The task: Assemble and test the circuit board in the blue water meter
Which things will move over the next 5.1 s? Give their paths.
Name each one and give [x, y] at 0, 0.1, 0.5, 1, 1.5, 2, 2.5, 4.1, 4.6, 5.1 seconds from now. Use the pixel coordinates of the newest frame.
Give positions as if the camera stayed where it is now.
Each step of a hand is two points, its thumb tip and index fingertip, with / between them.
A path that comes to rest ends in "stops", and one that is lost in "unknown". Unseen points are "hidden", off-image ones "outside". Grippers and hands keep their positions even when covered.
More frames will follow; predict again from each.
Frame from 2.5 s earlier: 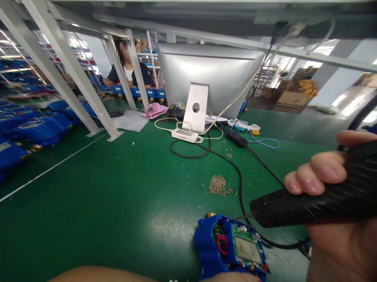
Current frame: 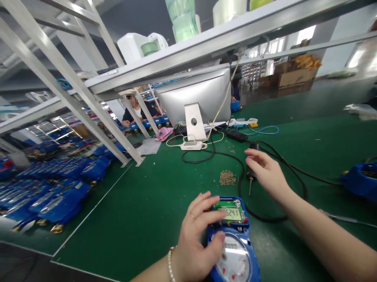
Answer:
blue water meter with exposed circuit board: [232, 235] [231, 237] [232, 238] [231, 240] [232, 236] [234, 234] [239, 233] [234, 210] [230, 220] [226, 228]
left hand: [220, 238]/[225, 217] [220, 227]/[219, 202] [227, 221]/[225, 196] [228, 221]/[223, 199] [225, 221]/[216, 192] [221, 224]/[238, 222] [221, 223]/[240, 226] [238, 227]/[239, 219] [235, 222]/[233, 224] [187, 209]/[185, 196]
right hand: [247, 159]/[245, 154] [239, 174]/[234, 169] [233, 208]/[223, 196] [243, 207]/[224, 194] [240, 220]/[223, 194] [252, 219]/[221, 193] [253, 227]/[221, 194] unknown

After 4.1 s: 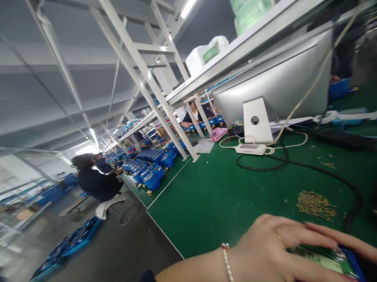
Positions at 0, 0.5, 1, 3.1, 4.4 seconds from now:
blue water meter with exposed circuit board: [336, 268] [322, 276] outside [315, 264] outside
left hand: outside outside [245, 224]/[241, 208] [270, 246]/[263, 246] [279, 261]/[282, 216]

